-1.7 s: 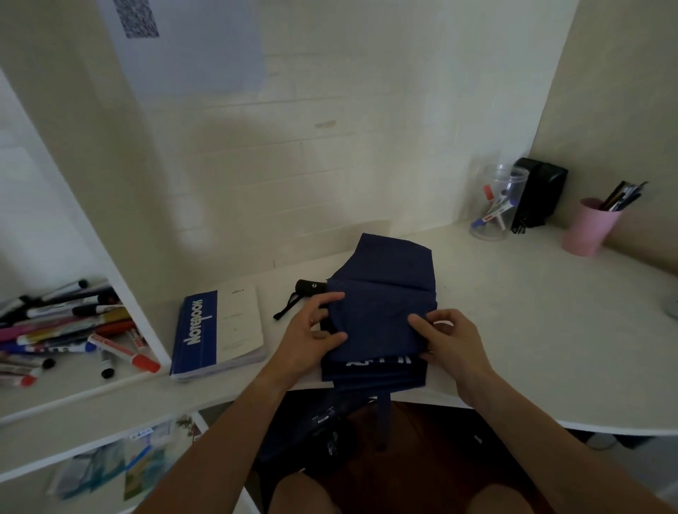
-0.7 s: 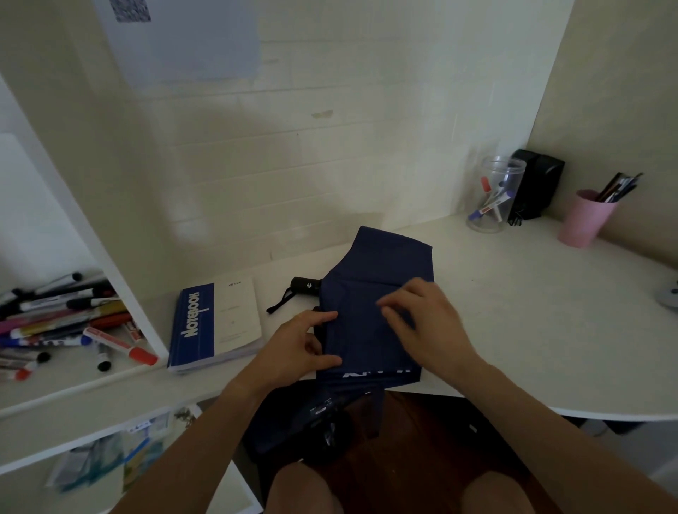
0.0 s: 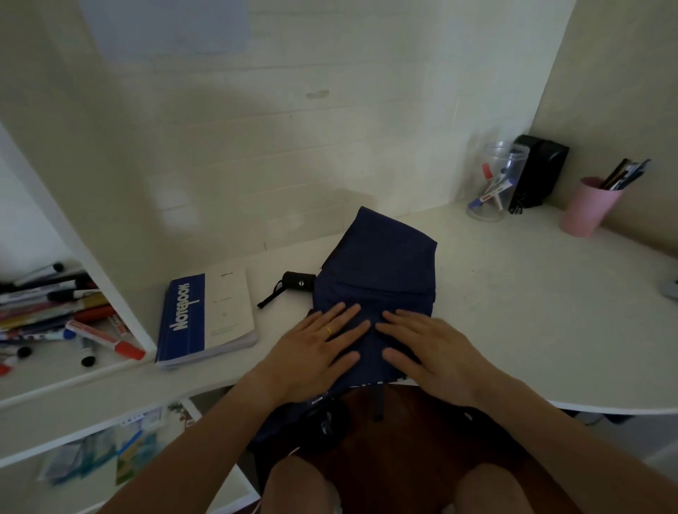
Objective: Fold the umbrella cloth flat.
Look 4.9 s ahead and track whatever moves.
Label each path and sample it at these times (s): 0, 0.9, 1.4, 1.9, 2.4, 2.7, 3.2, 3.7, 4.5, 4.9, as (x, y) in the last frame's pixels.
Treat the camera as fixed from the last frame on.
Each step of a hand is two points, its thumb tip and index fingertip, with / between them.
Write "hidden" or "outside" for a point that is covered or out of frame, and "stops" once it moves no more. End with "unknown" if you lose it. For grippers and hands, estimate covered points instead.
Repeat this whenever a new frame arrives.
left hand: (356, 352)/(367, 317) (352, 343)/(360, 302) (351, 342)/(358, 302) (354, 294)/(340, 281) (345, 281)/(341, 279) (357, 298)/(349, 288) (341, 309)/(320, 341) (342, 331)/(330, 355) (358, 343)/(359, 302) (353, 348)/(351, 303)
right hand: (386, 350)/(376, 316) (421, 239)/(429, 254) (417, 248)/(417, 253) (423, 313)/(417, 313) (423, 298)/(418, 303) (430, 301)/(428, 313) (416, 300)/(427, 328) (424, 330)/(422, 299) (393, 341)/(392, 298) (424, 236)/(432, 255)

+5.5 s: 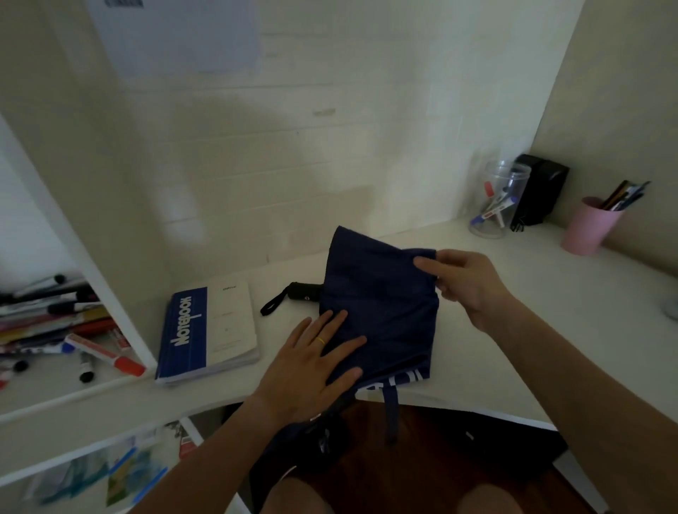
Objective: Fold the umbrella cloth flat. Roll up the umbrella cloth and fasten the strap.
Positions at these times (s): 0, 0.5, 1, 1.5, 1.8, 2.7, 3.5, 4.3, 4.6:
navy blue folding umbrella: (378, 307) (377, 328) (376, 334) (372, 335) (372, 335) (373, 338) (373, 333) (382, 332) (386, 332)
left hand: (358, 366)/(363, 332) (352, 345)/(345, 348) (344, 354)/(345, 326) (346, 369)/(342, 337) (358, 351)/(355, 338) (356, 380)/(360, 338) (357, 365)/(364, 337) (362, 330)/(373, 311) (374, 326)/(381, 311)
right hand: (417, 265)/(423, 271) (422, 334)/(422, 363) (423, 342)/(436, 335) (415, 361)/(397, 328) (398, 373)/(390, 351) (396, 331)/(394, 329) (399, 329)/(399, 303) (408, 328)/(409, 320) (417, 332)/(410, 312)

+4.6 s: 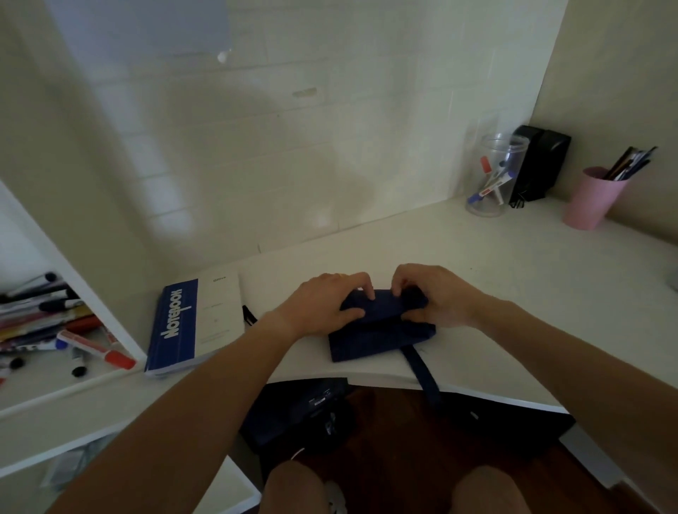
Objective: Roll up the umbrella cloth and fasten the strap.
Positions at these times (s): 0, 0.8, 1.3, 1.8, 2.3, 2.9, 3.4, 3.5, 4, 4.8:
navy blue folding umbrella: (374, 317) (378, 317) (380, 321) (397, 332) (392, 335) (393, 335) (409, 306) (414, 276) (412, 240) (409, 258)
left hand: (362, 312)/(369, 296) (374, 329)/(378, 304) (376, 327)/(382, 304) (398, 347)/(398, 310) (395, 349)/(396, 316) (393, 351)/(394, 317) (438, 326)/(405, 286) (432, 289)/(406, 269) (434, 191)/(429, 200) (453, 179)/(421, 190)
right hand: (406, 316)/(398, 296) (413, 324)/(410, 305) (416, 395)/(424, 357) (421, 398)/(404, 387) (421, 328)/(417, 323) (414, 319)/(416, 303) (414, 306)/(410, 291) (418, 281)/(413, 251) (420, 313)/(445, 241) (483, 296)/(429, 294)

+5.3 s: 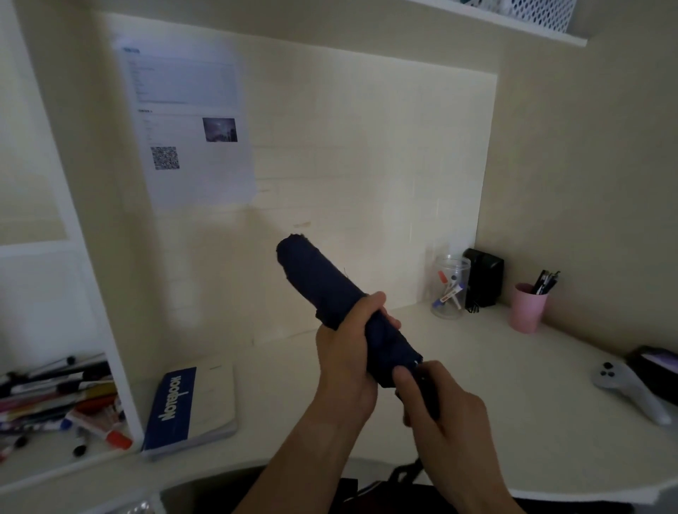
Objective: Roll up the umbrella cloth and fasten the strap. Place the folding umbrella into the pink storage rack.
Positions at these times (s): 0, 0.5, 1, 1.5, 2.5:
navy blue folding umbrella: (359, 323) (359, 324) (432, 393) outside outside
left hand: (388, 304)/(386, 321) (406, 318)/(396, 329) (413, 412)/(402, 391) outside outside
right hand: (399, 377)/(397, 393) (411, 363)/(390, 405) (477, 356)/(493, 350) outside outside

